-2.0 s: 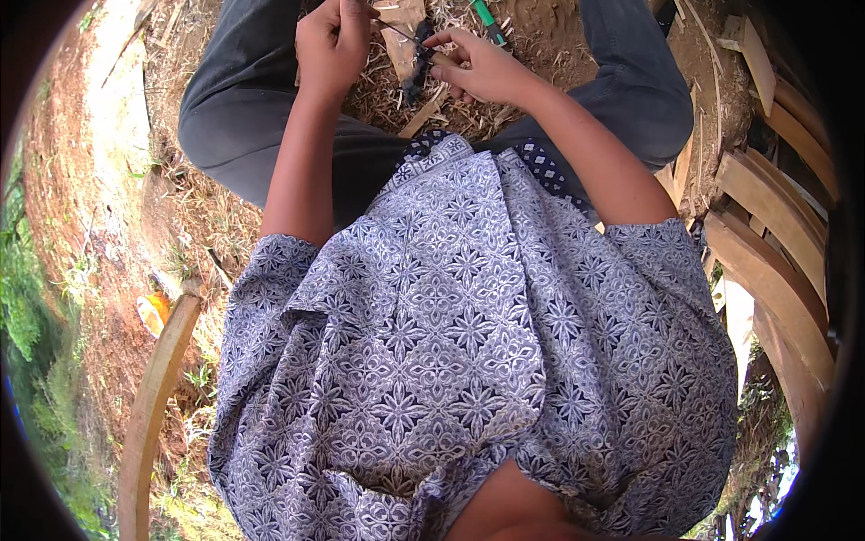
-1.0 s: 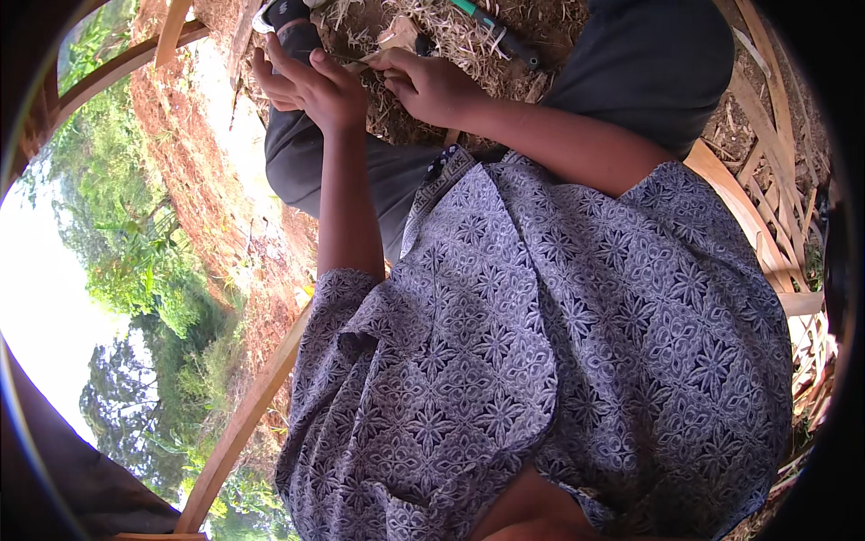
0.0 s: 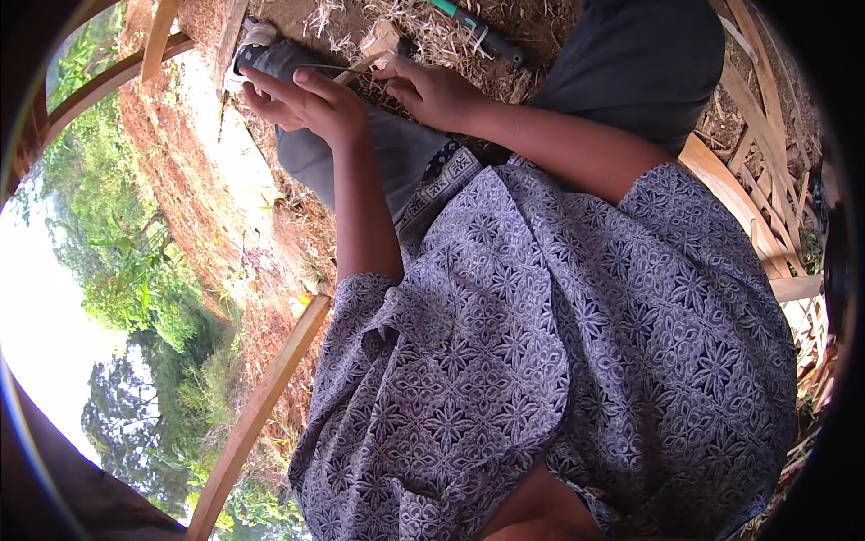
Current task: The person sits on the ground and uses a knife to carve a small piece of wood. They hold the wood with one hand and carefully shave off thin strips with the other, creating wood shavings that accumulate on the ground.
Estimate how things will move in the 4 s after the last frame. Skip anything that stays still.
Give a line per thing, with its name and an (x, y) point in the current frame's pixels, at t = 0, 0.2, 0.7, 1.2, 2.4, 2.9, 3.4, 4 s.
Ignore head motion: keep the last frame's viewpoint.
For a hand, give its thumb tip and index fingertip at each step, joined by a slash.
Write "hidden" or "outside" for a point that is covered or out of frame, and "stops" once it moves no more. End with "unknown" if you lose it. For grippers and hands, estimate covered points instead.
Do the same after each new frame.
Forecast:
wooden-handled carving knife: (366, 73) (360, 81) (362, 53) (402, 28) (447, 48) (454, 34) (462, 36) (454, 33)
thin pointed wooden stick: (350, 74) (347, 74) (342, 61) (367, 30) (423, 54) (418, 50) (422, 46) (418, 43)
left hand: (299, 69)/(242, 74) (297, 67)/(243, 67) (292, 51)/(240, 52) (310, 15)/(259, 9) (485, 87)/(457, 89) (499, 84)/(480, 84) (512, 78)/(498, 81) (515, 70)/(501, 73)
right hand: (385, 96)/(375, 80) (378, 94)/(368, 77) (370, 77)/(363, 60) (403, 50)/(401, 35) (464, 57)/(457, 45) (463, 33)/(462, 31) (464, 31)/(484, 20) (458, 32)/(473, 20)

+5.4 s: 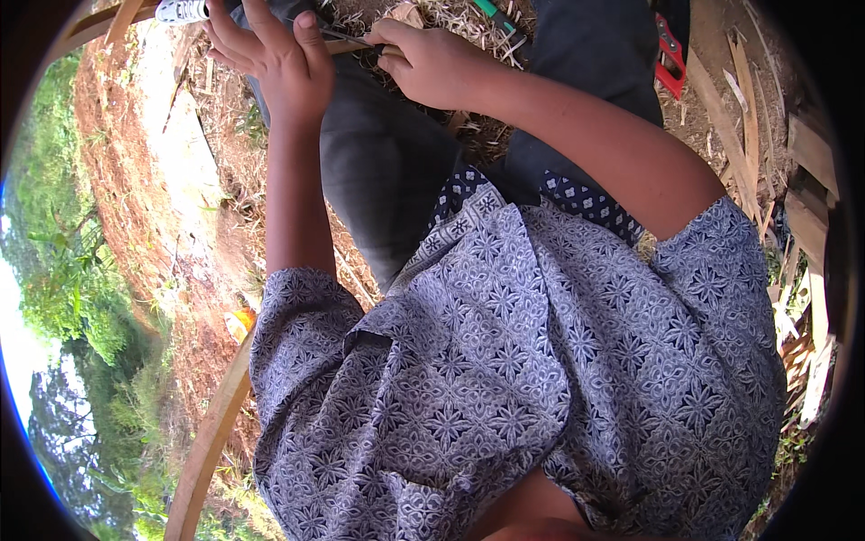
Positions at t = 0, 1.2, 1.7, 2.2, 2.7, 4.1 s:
wooden-handled carving knife: (362, 41) (358, 32) (366, 32) (398, 50) (352, 37) (429, 48)
thin pointed wooden stick: (341, 47) (355, 36) (357, 35) (359, 35) (353, 41) (367, 38)
left hand: (307, 12)/outside outside outside outside (331, 3)/outside (328, 3)/outside
right hand: (381, 59)/(370, 39) (390, 53)/(377, 27) (388, 47)/(379, 28) (403, 70)/(402, 45) (382, 56)/(371, 35) (427, 62)/(417, 46)

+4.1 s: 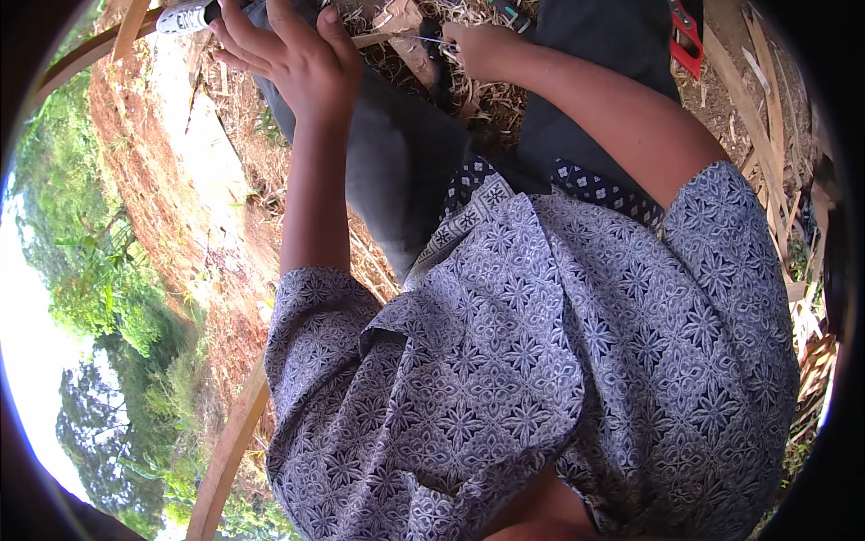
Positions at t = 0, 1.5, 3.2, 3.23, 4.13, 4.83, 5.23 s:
wooden-handled carving knife: (438, 41) (453, 7) (457, 98) (454, 97) (467, 88) (454, 101) (479, 66)
thin pointed wooden stick: (368, 41) (365, 44) (439, 116) (437, 114) (450, 117) stops
left hand: (324, 12)/outside (329, 41)/(258, 3) (452, 154)/(413, 62) (450, 153)/(410, 61) (490, 149)/(413, 70) (472, 128)/(386, 54) (482, 137)/(396, 45)
right hand: (437, 55)/(426, 40) (436, 12)/(447, 17) (472, 102)/(483, 96) (470, 100)/(481, 94) (479, 94)/(499, 93) (466, 109)/(483, 103) (475, 68)/(493, 65)

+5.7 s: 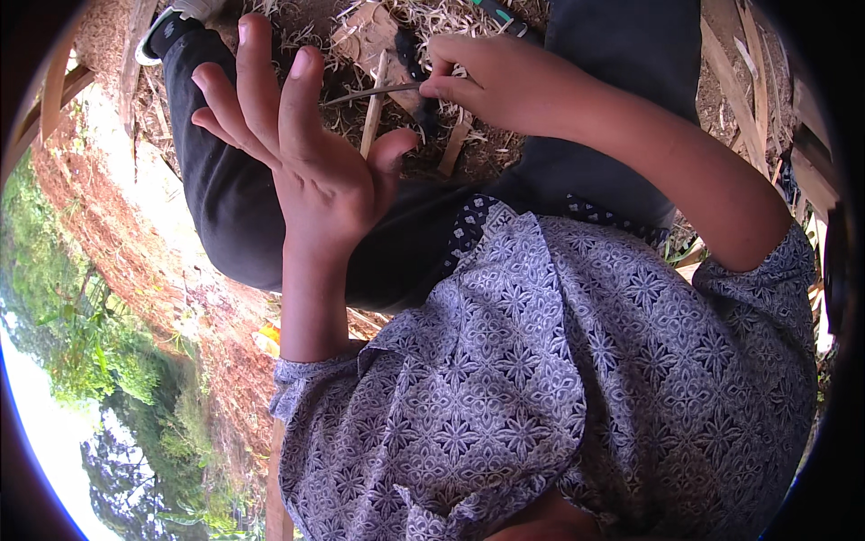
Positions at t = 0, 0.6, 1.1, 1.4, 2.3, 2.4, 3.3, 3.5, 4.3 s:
wooden-handled carving knife: (409, 85) (391, 47) (410, 78) (426, 90) (452, 88) (449, 87) (409, 57) (371, 67) (366, 73)
thin pointed wooden stick: (372, 119) (394, 85) (377, 92) (405, 111) (402, 105) (398, 104) (325, 73) (324, 78) hidden
left hand: (426, 132)/(301, 36) (431, 93)/(328, 0) (409, 153)/(377, 156) (499, 182)/(454, 181) (532, 200)/(483, 172) (529, 195)/(480, 168) (278, 41)/outside (301, 47)/outside (343, 57)/outside
right hand: (427, 90)/(451, 82) (394, 53)/(412, 44) (428, 76)/(436, 71) (445, 91)/(440, 85) (469, 91)/(478, 77) (467, 89)/(474, 75) (440, 69)/(427, 55) (403, 84)/(391, 61) (405, 86)/(396, 63)

